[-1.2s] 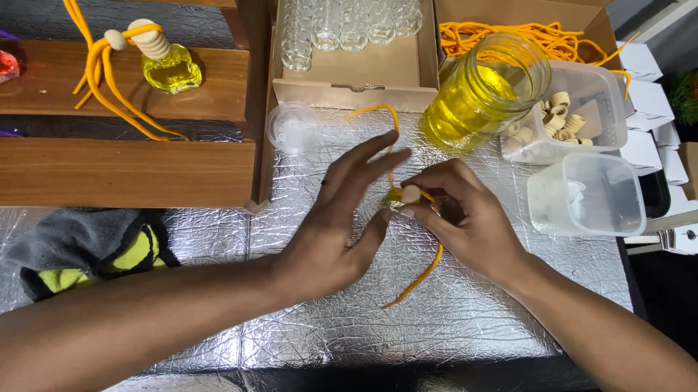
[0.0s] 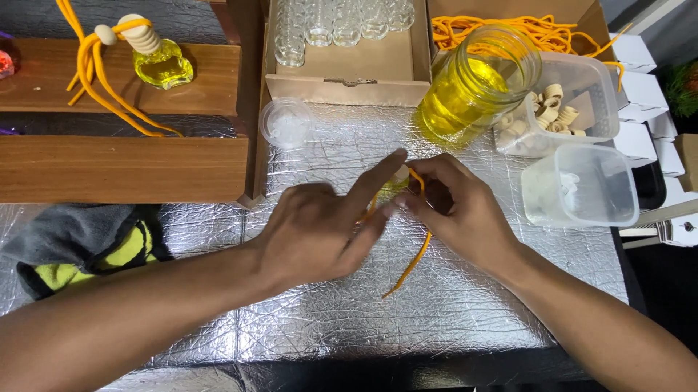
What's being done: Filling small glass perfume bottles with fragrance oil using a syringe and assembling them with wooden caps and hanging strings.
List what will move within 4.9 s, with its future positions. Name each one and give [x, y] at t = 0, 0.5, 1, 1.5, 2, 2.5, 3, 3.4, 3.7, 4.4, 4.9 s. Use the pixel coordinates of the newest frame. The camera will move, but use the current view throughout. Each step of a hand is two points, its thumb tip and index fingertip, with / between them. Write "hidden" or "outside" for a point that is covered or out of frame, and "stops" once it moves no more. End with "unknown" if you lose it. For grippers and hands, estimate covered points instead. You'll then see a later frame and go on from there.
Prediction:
orange hanging cord: [423, 201] [420, 184] [423, 184] [424, 184] [408, 198] [403, 203] [401, 205] [403, 202] [405, 202] [416, 214] [403, 208]
left hand: [386, 212]/[392, 156] [281, 228]/[295, 236] [338, 264]/[365, 251] [343, 253]/[362, 258] [386, 209]/[388, 198] [395, 216]/[398, 207] [396, 220]/[400, 218] [395, 223]/[399, 217] [397, 233]/[402, 220] [399, 233]/[405, 226] [390, 221]/[397, 218]
right hand: [401, 198]/[405, 174] [395, 269]/[393, 261] [388, 270]/[382, 264] [393, 249]/[396, 243] [412, 209]/[411, 206] [393, 226]/[406, 229] [410, 220]/[408, 213] [408, 222]/[408, 211] [407, 223]/[407, 217] [563, 228]/[556, 217] [592, 67]/[576, 72]

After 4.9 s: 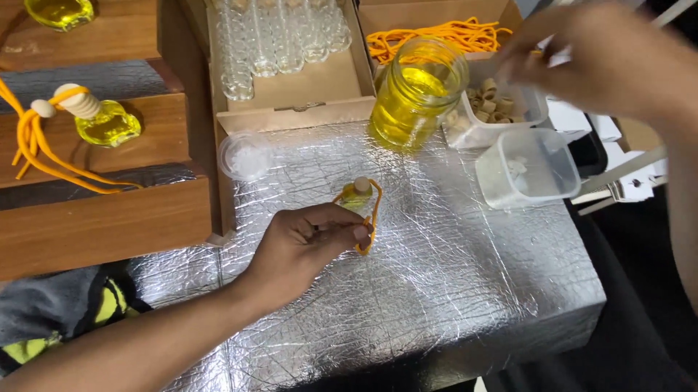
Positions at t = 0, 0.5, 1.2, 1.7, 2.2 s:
left hand: [363, 234]/[369, 230] [363, 241]/[370, 237] [367, 241]/[371, 245] stops
right hand: [515, 64]/[504, 70] [487, 104]/[496, 103] [475, 113]/[473, 94] [487, 112]/[511, 106] [489, 105]/[505, 117]

